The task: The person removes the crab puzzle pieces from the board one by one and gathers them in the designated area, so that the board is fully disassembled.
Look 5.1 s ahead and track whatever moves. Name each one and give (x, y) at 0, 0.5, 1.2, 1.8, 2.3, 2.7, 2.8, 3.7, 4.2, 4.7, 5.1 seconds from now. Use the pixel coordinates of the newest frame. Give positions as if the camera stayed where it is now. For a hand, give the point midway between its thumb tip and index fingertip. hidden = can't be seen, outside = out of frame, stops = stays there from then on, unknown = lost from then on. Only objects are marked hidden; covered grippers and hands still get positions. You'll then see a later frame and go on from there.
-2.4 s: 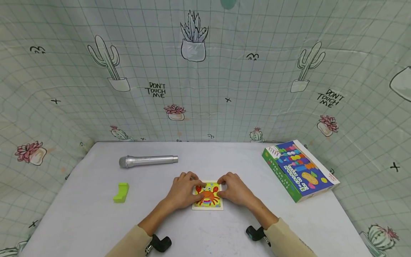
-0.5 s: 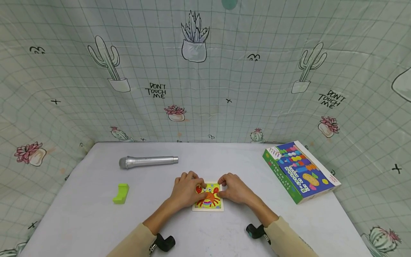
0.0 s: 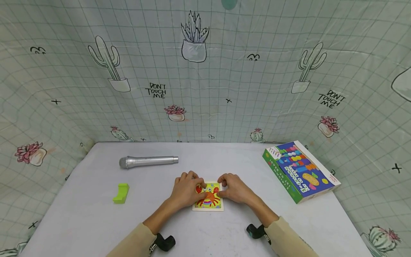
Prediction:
yellow puzzle piece with crab's right claw: (216, 188) (216, 188) (216, 188) (216, 188) (217, 187) (216, 188) (216, 187) (248, 181) (257, 180) stops
right hand: (219, 188) (219, 188) (219, 188) (219, 188) (219, 185) (220, 184) (220, 183) (250, 177) (260, 176) stops

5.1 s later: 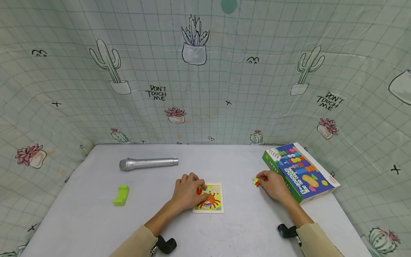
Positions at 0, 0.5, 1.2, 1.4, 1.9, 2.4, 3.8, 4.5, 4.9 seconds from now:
right hand: (258, 178) (258, 178) (247, 178) (234, 181) (216, 189) (215, 191) (215, 188) stops

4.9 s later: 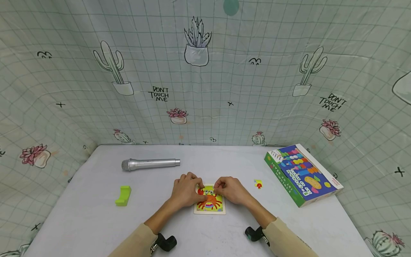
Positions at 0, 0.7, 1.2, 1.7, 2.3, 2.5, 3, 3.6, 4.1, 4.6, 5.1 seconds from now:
yellow puzzle piece with crab's eyes: (209, 190) (209, 190) (213, 188) (228, 185) (247, 183) stops
right hand: (216, 189) (216, 188) (220, 186) (235, 182) (252, 180) (253, 181) (254, 183) (253, 182) (254, 182) (248, 180) (219, 188)

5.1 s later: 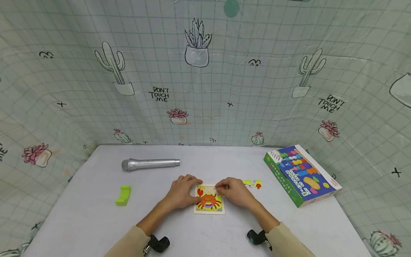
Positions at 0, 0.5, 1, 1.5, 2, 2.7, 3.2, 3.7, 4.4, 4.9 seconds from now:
yellow puzzle piece with crab's left claw: (200, 191) (200, 191) (201, 191) (201, 191) (201, 190) (200, 190) (206, 186) (227, 178) (236, 184) (237, 183)
right hand: (218, 189) (208, 192) (207, 191) (208, 188) (207, 186) (206, 186) (212, 182) (230, 174) (239, 179) (240, 179)

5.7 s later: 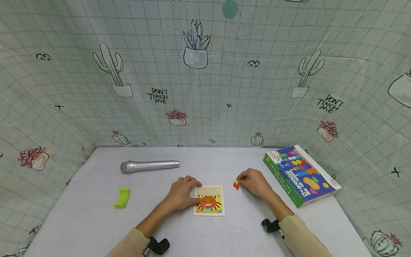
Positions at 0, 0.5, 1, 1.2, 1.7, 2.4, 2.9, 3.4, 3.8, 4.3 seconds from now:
puzzle piece with orange crab body and legs: (202, 200) (202, 200) (202, 200) (202, 200) (202, 200) (201, 200) (202, 199) (202, 198) (212, 197) (235, 195)
right hand: (239, 181) (239, 181) (233, 181) (220, 187) (203, 198) (204, 197) (204, 196) (205, 194) (217, 190) (238, 192)

